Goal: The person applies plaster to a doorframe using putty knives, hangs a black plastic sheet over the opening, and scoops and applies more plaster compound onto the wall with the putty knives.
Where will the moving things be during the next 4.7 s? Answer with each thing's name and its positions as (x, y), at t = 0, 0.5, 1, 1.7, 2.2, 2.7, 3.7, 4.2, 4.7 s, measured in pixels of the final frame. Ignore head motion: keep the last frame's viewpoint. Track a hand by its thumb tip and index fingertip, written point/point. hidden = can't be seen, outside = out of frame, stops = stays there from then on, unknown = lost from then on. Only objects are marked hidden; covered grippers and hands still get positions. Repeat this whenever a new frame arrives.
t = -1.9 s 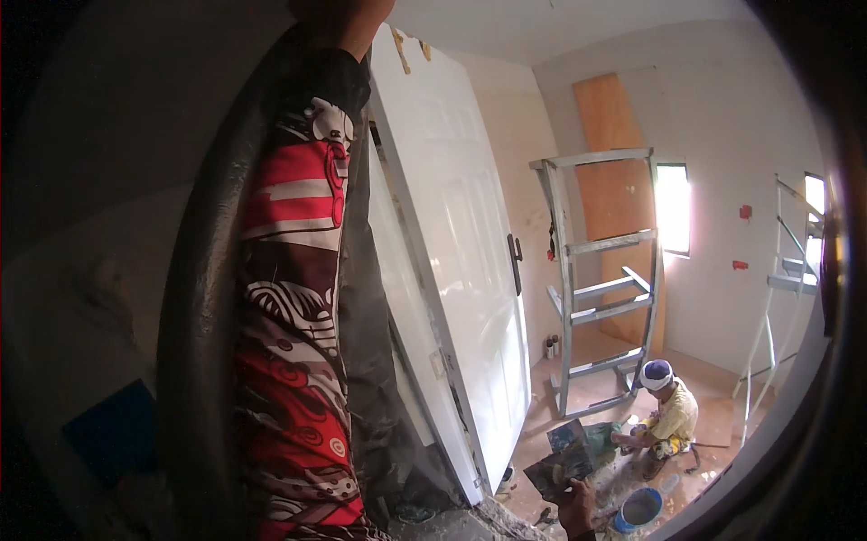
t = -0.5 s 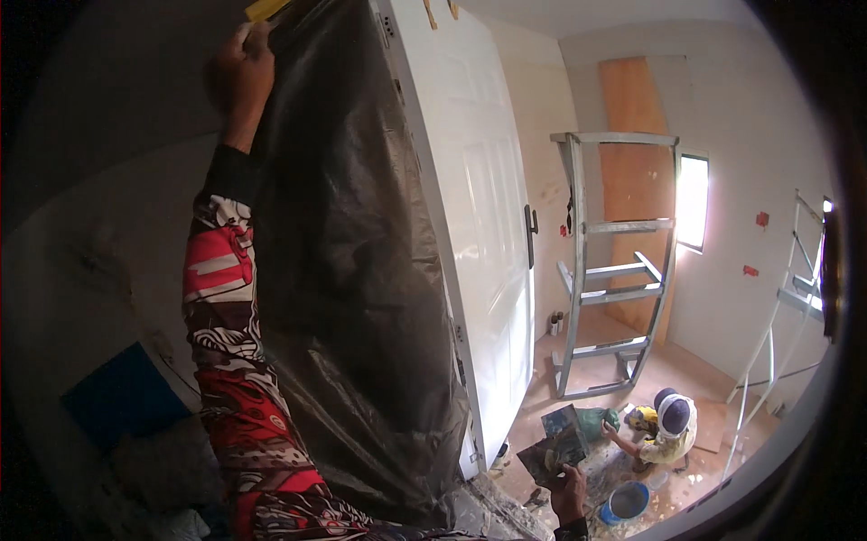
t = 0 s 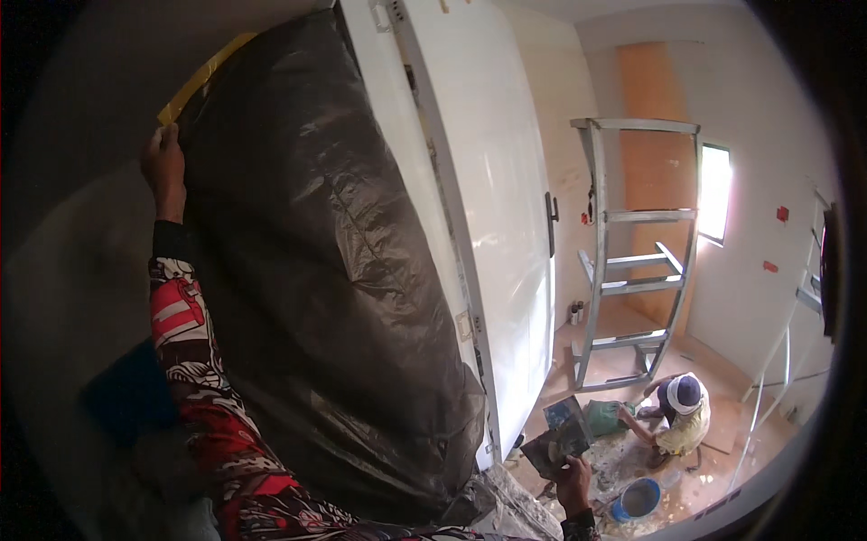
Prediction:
black plastic sheet: (318, 277) (316, 313) (289, 251) (360, 252) (374, 239) (341, 237) (384, 259) (388, 260) (401, 282)
blue putty knife: (562, 413) (548, 410) (538, 397) (543, 412) (545, 413) (543, 409) (552, 419) stops
dark putty knife: (555, 448) (542, 446) (526, 429) (525, 443) (526, 445) (526, 440) (531, 448) stops
left hand: (172, 123)/(172, 128) (168, 247)/(165, 248) (266, 303)/(283, 282) (316, 290)/(314, 277) (349, 335)/(345, 327) (306, 286)/(301, 278) (314, 58)/(314, 58) (312, 106)/(312, 105) (320, 120)/(311, 115)
right hand: (560, 466)/(569, 456) (542, 468)/(551, 455) (526, 445)/(529, 440) (515, 457)/(527, 453) (524, 462)/(534, 454) (525, 451)/(533, 444) (532, 465)/(542, 456) (529, 461)/(541, 452) (525, 472)/(532, 466)

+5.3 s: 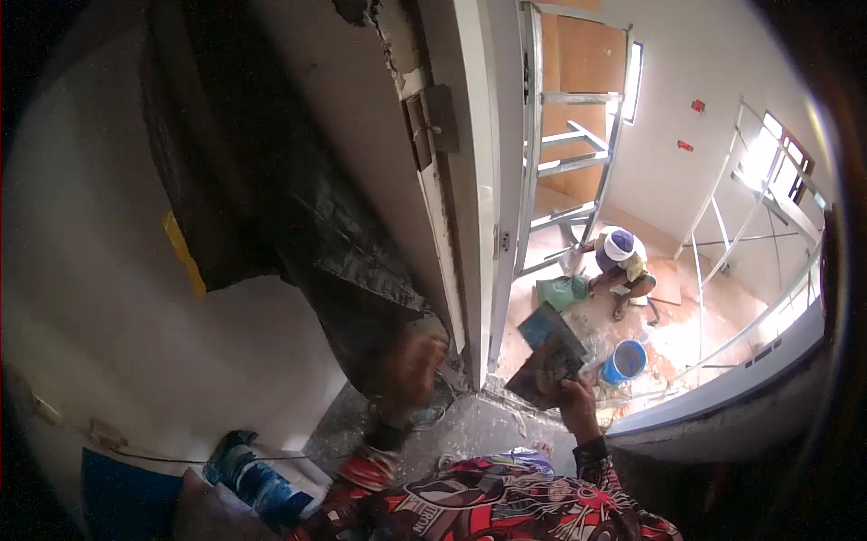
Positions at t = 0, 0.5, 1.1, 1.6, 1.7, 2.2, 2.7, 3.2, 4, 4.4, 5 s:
blue putty knife: (542, 326) (508, 335) (466, 322) (534, 335) (542, 341) (549, 341) (557, 312) outside (394, 1) outside (585, 262)
dark putty knife: (545, 375) (529, 389) (567, 333) (572, 327) (570, 326) (562, 317) (565, 312) (560, 303) (566, 276) (568, 274) (582, 222)
left hand: (422, 344)/(423, 332) (496, 354)/(493, 366) (460, 335)/(457, 331) (520, 356)/(521, 343) (520, 358)/(524, 345) (521, 362)/(533, 344) (536, 332)/(549, 313) outside outside outside (559, 276)/(578, 253)
right hand: (559, 386)/(554, 373) (557, 385)/(540, 378) (594, 339)/(576, 332) (596, 329)/(579, 322) (593, 328)/(577, 320) (587, 317)/(569, 313) (593, 315)/(574, 307) (590, 308)/(572, 300) (594, 273)/(577, 269) (586, 282)/(582, 272) (608, 222)/(586, 218)

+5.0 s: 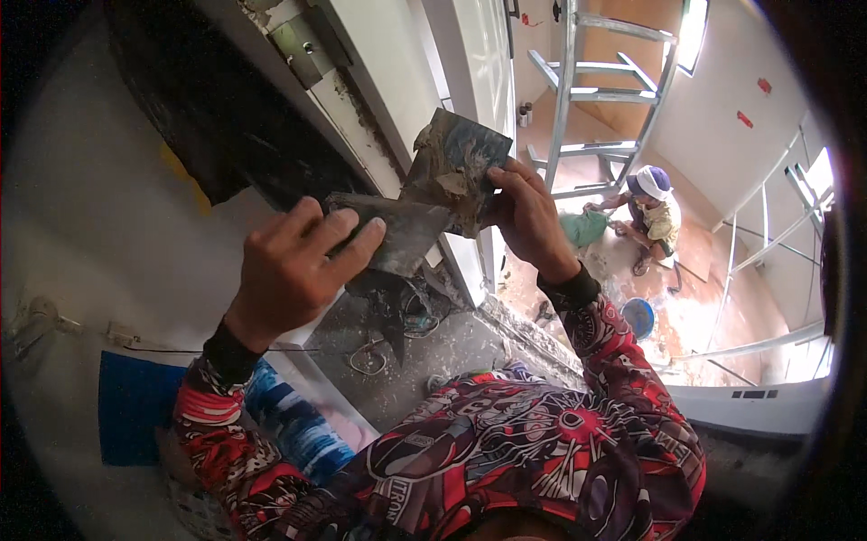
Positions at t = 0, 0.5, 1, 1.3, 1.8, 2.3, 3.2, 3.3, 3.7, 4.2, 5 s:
blue putty knife: (390, 233) (364, 208) (239, 43) (178, 8) (193, 25) (184, 25) (192, 18) (189, 20) (155, 43) (159, 43) (148, 58)
dark putty knife: (457, 169) (435, 163) (426, 178) (442, 188) (459, 195) (475, 201) (485, 200) (482, 201) (497, 198) (471, 201) (448, 205)
left hand: (342, 249)/(371, 223) (319, 225)/(337, 199) (217, 130)/(206, 102) (151, 12)/(172, 8) (168, 24)/(168, 58) (152, 27)/(154, 74) (152, 14)/(158, 46) (150, 15)/(156, 47) (135, 42)/(133, 88) (147, 50)/(139, 73) (108, 49)/(122, 39)
right hand: (498, 172)/(473, 162) (465, 187)/(449, 181) (468, 205)/(447, 181) (488, 209)/(468, 188) unknown

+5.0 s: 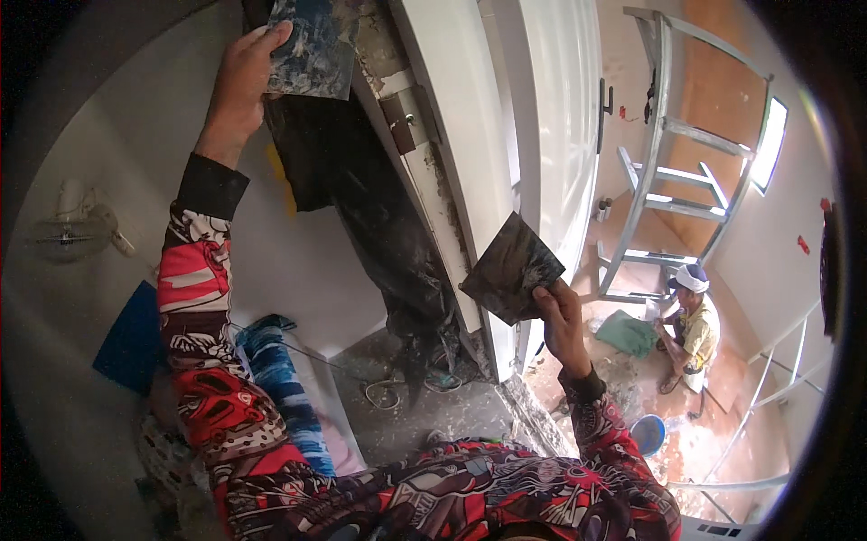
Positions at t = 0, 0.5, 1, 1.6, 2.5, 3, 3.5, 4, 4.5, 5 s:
blue putty knife: (312, 51) (354, 67) (346, 94) (334, 78) (370, 80) (348, 46) (295, 24) (376, 21) (389, 12) (383, 48)
dark putty knife: (512, 269) (510, 269) (514, 265) (515, 262) (520, 264) (523, 268) (524, 266) (534, 275) (543, 281) (540, 283)
left hand: (283, 25)/(291, 21) (324, 51)/(331, 52) (329, 78)/(320, 100) (318, 69)/(309, 64) (372, 62)/(364, 39) (355, 11)/(336, 4) outside (379, 21)/(358, 47) (395, 5)/(378, 22) (346, 4)/(325, 33)
right hand: (541, 285)/(527, 272) (537, 286)/(525, 273) (539, 282)/(528, 268) (541, 277)/(529, 267) (542, 280)/(532, 266) (545, 284)/(534, 270) (546, 283)/(535, 269) (557, 291)/(546, 278) (569, 299)/(556, 286) (565, 300)/(552, 287)

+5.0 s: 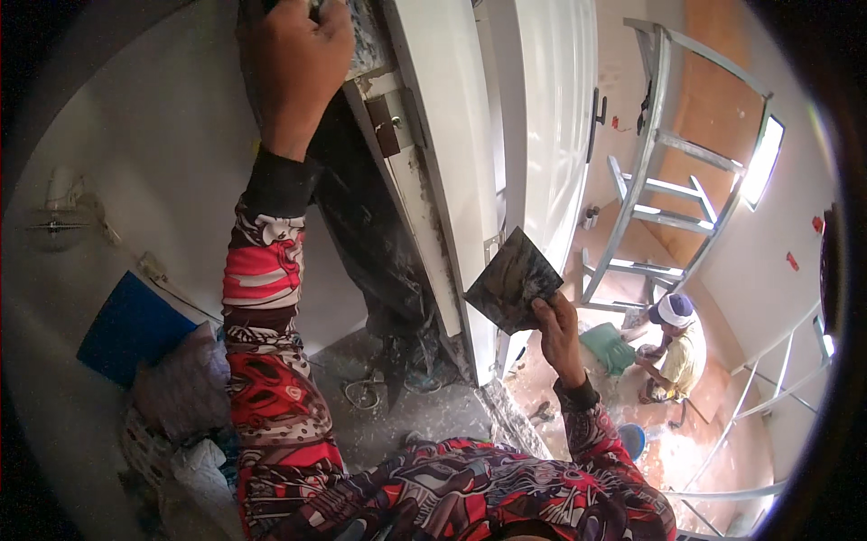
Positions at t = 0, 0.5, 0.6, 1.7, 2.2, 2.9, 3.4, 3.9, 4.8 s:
blue putty knife: (360, 38) (331, 47) (299, 89) (397, 334) (399, 310) (419, 380) (441, 384) (489, 420) (520, 431)
dark putty knife: (513, 281) (513, 287) (514, 293) (458, 380) (451, 385) (500, 475) (505, 443) (512, 438) (529, 449)
left hand: outside/(306, 22) (303, 18)/(287, 35) (274, 83)/(276, 79) (375, 340)/(384, 331) (380, 293)/(393, 292) (409, 380)/(419, 367) (432, 384)/(436, 381) (465, 414)/(476, 410) (496, 439)/(502, 440)
right hand: (539, 299)/(525, 286) (538, 307)/(527, 295) (540, 311)/(530, 300) (461, 408)/(475, 379) (459, 414)/(472, 392) (498, 491)/(500, 485) (507, 455)/(500, 458) (505, 445)/(501, 443) (518, 451)/(507, 455)

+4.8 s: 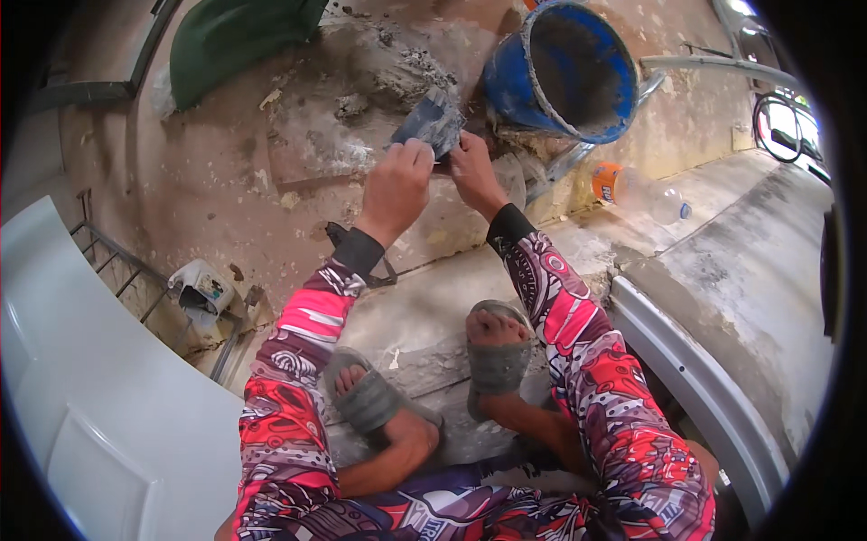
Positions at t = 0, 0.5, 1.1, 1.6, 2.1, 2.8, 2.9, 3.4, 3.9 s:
blue putty knife: (420, 128) (407, 128) (376, 116) (406, 118) (400, 155) (369, 134) (395, 142) (415, 125) (344, 141)
dark putty knife: (444, 122) (435, 113) (418, 112) (423, 117) (423, 121) (410, 132) (422, 122) (444, 115) (454, 134)
left hand: (421, 165)/(425, 156) (397, 167)/(402, 149) (363, 138)/(367, 129) (400, 162)/(403, 139) (394, 175)/(401, 148) (367, 160)/(366, 137) (387, 186)/(389, 159) (402, 155)/(404, 139) (347, 160)/(342, 159)
right hand: (442, 137)/(442, 151) (436, 139)/(441, 154) (430, 133)/(430, 148) (417, 129)/(420, 130) (434, 140)/(437, 138) (423, 141)/(425, 146) (425, 136)/(430, 139) (444, 144)/(447, 153) (467, 145)/(456, 124)

